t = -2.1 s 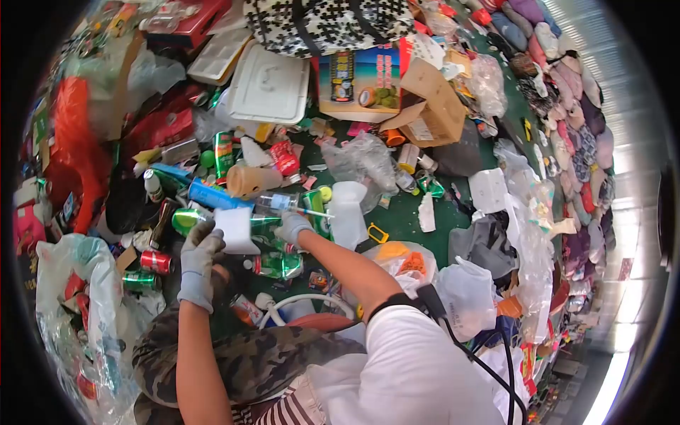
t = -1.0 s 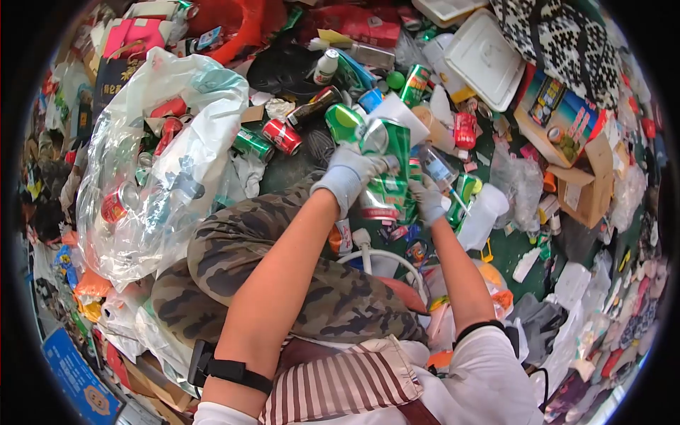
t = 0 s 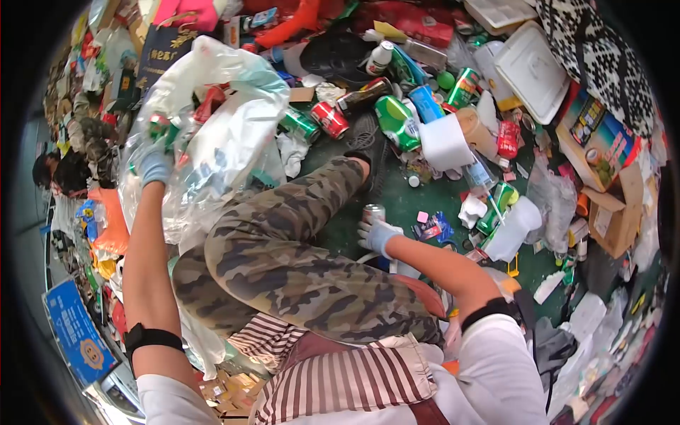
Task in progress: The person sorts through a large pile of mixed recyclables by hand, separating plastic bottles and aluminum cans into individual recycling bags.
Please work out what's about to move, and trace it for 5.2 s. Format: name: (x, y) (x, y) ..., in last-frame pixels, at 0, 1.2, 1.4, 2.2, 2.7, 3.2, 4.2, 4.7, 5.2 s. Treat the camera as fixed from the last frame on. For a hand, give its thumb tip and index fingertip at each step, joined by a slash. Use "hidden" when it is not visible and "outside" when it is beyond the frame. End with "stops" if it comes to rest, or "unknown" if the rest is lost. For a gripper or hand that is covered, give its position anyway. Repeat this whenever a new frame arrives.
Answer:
dented green beer can with red rim: (170, 136) (184, 125) (159, 162) hidden hidden hidden hidden hidden hidden
orange and white can: (373, 217) (203, 76) (178, 107) (208, 106) stops
red drink can: (329, 119) (329, 119) (329, 119) (312, 137) (145, 148) (161, 149) stops
black and yellow can: (364, 93) (364, 93) (364, 93) (364, 93) (357, 94) (317, 103) (267, 104) (160, 156) (154, 144)
green Sprite can: (397, 122) (397, 122) (397, 122) (397, 122) (397, 122) (397, 122) (397, 122) (397, 124) (325, 103)
large clear and white plastic bag: (207, 138) (197, 143) (183, 161) (198, 142) stops
left hand: (165, 151)/(164, 136) (187, 147)/(189, 138) (163, 169)/(157, 166) (304, 128)/(292, 128) (175, 140)/(198, 108) (287, 112)/(286, 111) (264, 113)/(248, 113) (153, 157)/(148, 167) (306, 107)/(312, 104)
right hand: (374, 244)/(360, 241) (196, 54)/(209, 39) (241, 53)/(247, 49) (297, 144)/(297, 126) (363, 111)/(348, 86) (322, 117)/(324, 86) (260, 133)/(262, 119) (395, 131)/(410, 108) (314, 101)/(319, 86)

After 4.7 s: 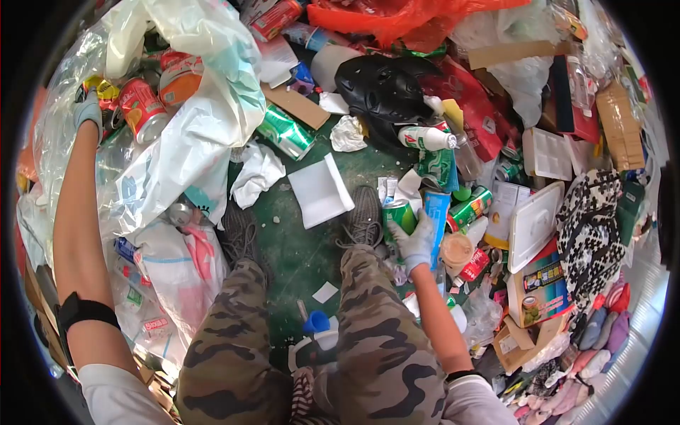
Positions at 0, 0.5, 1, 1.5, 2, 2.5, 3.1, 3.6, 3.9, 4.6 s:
black and yellow can: (102, 91) (88, 98) (88, 98) (88, 98) (88, 98) (88, 98) (88, 98) (88, 98) (88, 98) hidden
green Sprite can: (399, 221) (369, 200) (103, 95) (116, 116) stops
green beer can with red rim: (285, 131) (285, 131) (281, 140) (307, 147) (307, 201) (296, 208) (307, 203) (313, 261) (313, 205) (334, 208)
crushed green can: (435, 166) (435, 166) (435, 166) (435, 166) (435, 166) (435, 166) (448, 152) (443, 167) (432, 169) (432, 163)
left hand: (94, 88)/(84, 98) (358, 216)/(351, 186) (83, 146)/(115, 114) (290, 173)/(266, 145) (322, 221)/(309, 171) (299, 182)/(288, 170) (301, 191)/(299, 182) (319, 254)/(323, 239) (323, 206)/(314, 181) (326, 213)/(346, 189)
right hand: (394, 227)/(421, 210) (367, 203)/(378, 173) (272, 116)/(282, 100) (316, 196)/(311, 158) (305, 234)/(302, 216) (436, 166)/(454, 159) (438, 168)/(473, 168) (434, 172)/(446, 166) (427, 175)/(435, 171) (424, 173)/(435, 170)

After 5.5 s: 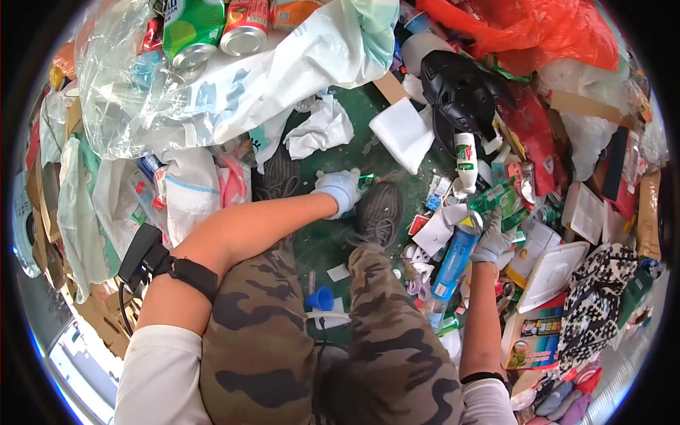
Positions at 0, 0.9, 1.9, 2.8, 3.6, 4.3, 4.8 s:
green beer can with red rim: (359, 186) (387, 191) (194, 8) stops
crushed green can: (495, 202) (418, 141) outside stops
slim green and orange can: (512, 238) (512, 238) (472, 212) (468, 205) (418, 213) (385, 210) (404, 188)
red cola can: (492, 291) (492, 291) (492, 291) hidden hidden (490, 290) (488, 278)
left hand: (360, 193)/(351, 182) (366, 160)/(371, 151) (375, 139)/(377, 92) (378, 181)/(385, 141) (378, 219)/(385, 195) (398, 188)/(392, 184) (402, 197)/(404, 187)
right hand: (494, 209)/(505, 203) (407, 206)/(397, 190) (468, 230)/(482, 200) (448, 233)/(451, 198) (490, 236)/(498, 223) (482, 289)/(495, 294) (479, 281)/(495, 281)

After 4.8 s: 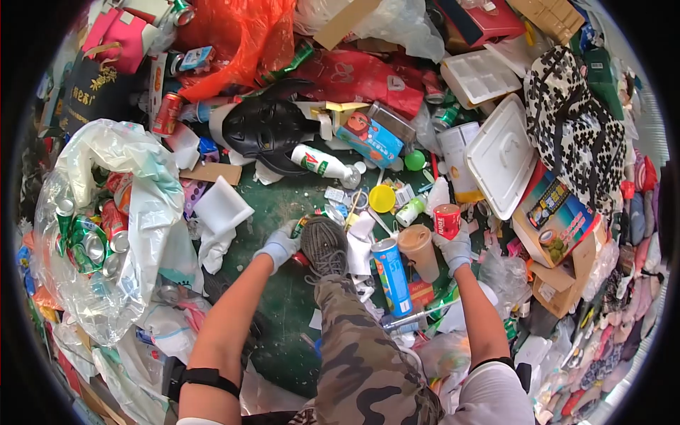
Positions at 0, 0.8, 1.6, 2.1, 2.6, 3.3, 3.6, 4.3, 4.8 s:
slim green and orange can: (302, 225) (67, 232) (80, 248) stops
red cola can: (446, 221) (490, 331) stops
tall green can: (444, 301) (444, 301) (419, 276) (388, 271) (412, 301) (386, 246) (395, 261) (419, 241) (118, 295)
dented green beer can: hidden hidden (513, 376) (456, 308) (480, 311) (454, 377) (423, 400) outside outside
green can with red band: hidden hidden (496, 330) (496, 330) (496, 330) (477, 307) (510, 345) (479, 416) outside
translucent white plastic pouch: (466, 313) (473, 313) (423, 312) (391, 310) stops
left hand: (301, 235)/(299, 225) (57, 235)/(56, 229) (506, 360)/(506, 319) (473, 318)/(465, 295) (485, 346)/(474, 326) (432, 294)/(419, 270) (432, 311)/(427, 290) (468, 367)/(459, 325) (144, 370)/(109, 318)
right hand: (434, 233)/(454, 218) (478, 299)/(485, 293) (465, 366)/(487, 332) (454, 311)/(463, 313) (476, 319)/(472, 309) (463, 302)/(470, 302) (479, 327)/(488, 310) (422, 358)/(453, 327) (172, 367)/(146, 307)

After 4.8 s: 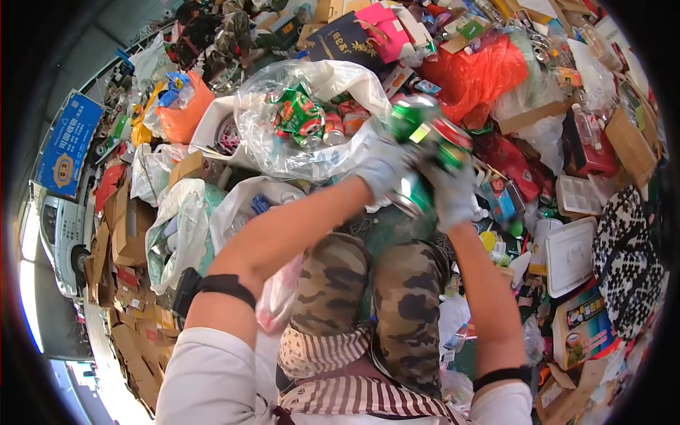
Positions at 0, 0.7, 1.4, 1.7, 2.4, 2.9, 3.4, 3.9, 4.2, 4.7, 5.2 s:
tall green can: (409, 133) (298, 91) (325, 118) (325, 118) (325, 118) (325, 118) (325, 118) (325, 118) (325, 118) (325, 118) hidden
dented green beer can: (412, 193) (319, 102) hidden hidden hidden hidden hidden hidden hidden hidden hidden
translucent white plastic pouch: (445, 318) (445, 318) (445, 318) (445, 318) (445, 318) (466, 234) (408, 222) stops
tan plastic cup: (499, 286) (499, 286) (499, 286) (499, 286) (499, 286) (510, 241) (516, 223) stops
blue plastic funnel cup: (388, 317) (388, 317) (388, 317) (388, 317) (388, 317) (388, 317) (453, 288) (508, 256) (499, 271) stops
white plastic container: hidden hidden hidden hidden (402, 330) (402, 330) (447, 293) (480, 259) (500, 307) stops
large clear and white plastic bag: (310, 119) (319, 113) (338, 131) stops
clear bag of orange and white waste: (456, 411) (456, 411) (456, 411) (456, 411) (456, 411) (456, 411) (456, 411) (456, 411) (456, 411) outside (425, 404)
rolling stool with white base: (422, 365) (422, 365) (422, 365) (422, 365) (422, 365) (422, 365) (422, 365) (422, 365) (422, 365) (422, 365) (410, 385)
left hand: (433, 146)/(427, 129) (307, 100)/(294, 101) (321, 111)/(323, 97) (412, 189)/(420, 171) (414, 247)/(404, 234) (390, 256)/(387, 243) (390, 273)/(397, 256) (386, 270)/(390, 253) (377, 269)/(383, 252) (398, 231)/(403, 225) (443, 220)/(445, 218)
right hand: (421, 165)/(437, 142) (378, 109)/(382, 107) (455, 363)/(440, 369) (430, 357)/(436, 366) (426, 352)/(440, 357) (490, 246)/(487, 246) (371, 328)/(370, 323) (454, 305)/(467, 284) (424, 398)/(445, 383) (432, 403)/(442, 398) (419, 399)/(419, 402)

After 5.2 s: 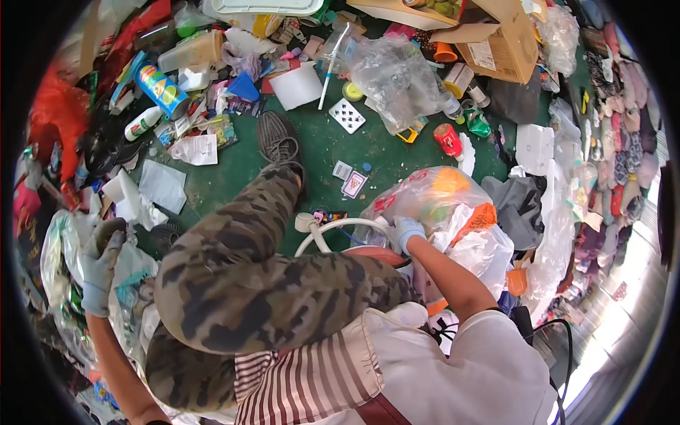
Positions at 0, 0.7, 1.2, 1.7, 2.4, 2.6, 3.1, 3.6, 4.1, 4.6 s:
clear bag of orange and white waste: (438, 223) (438, 223) (438, 223) (438, 223) (438, 223) (438, 223) (396, 251) (453, 240) (438, 223) (444, 235)
rolling stool with white base: (356, 246) (317, 265) (306, 211) (285, 232) stops
left hand: (116, 237)/(119, 224) (163, 154)/(172, 138) (156, 148)/(165, 130) (154, 144)/(165, 136) (169, 116)/(181, 106) (188, 134)/(201, 128) (190, 133)/(200, 129) (181, 139)/(197, 130) (185, 127)/(201, 115) (130, 212)/(130, 187)
right hand: (385, 229)/(392, 226) (339, 267)/(345, 272) (312, 237)/(329, 233) (301, 224)/(282, 236) (275, 254)/(281, 259) (278, 257)/(278, 263) (313, 270)/(333, 267) (404, 288)/(408, 293) (369, 271)/(378, 273) (382, 267)/(388, 264)

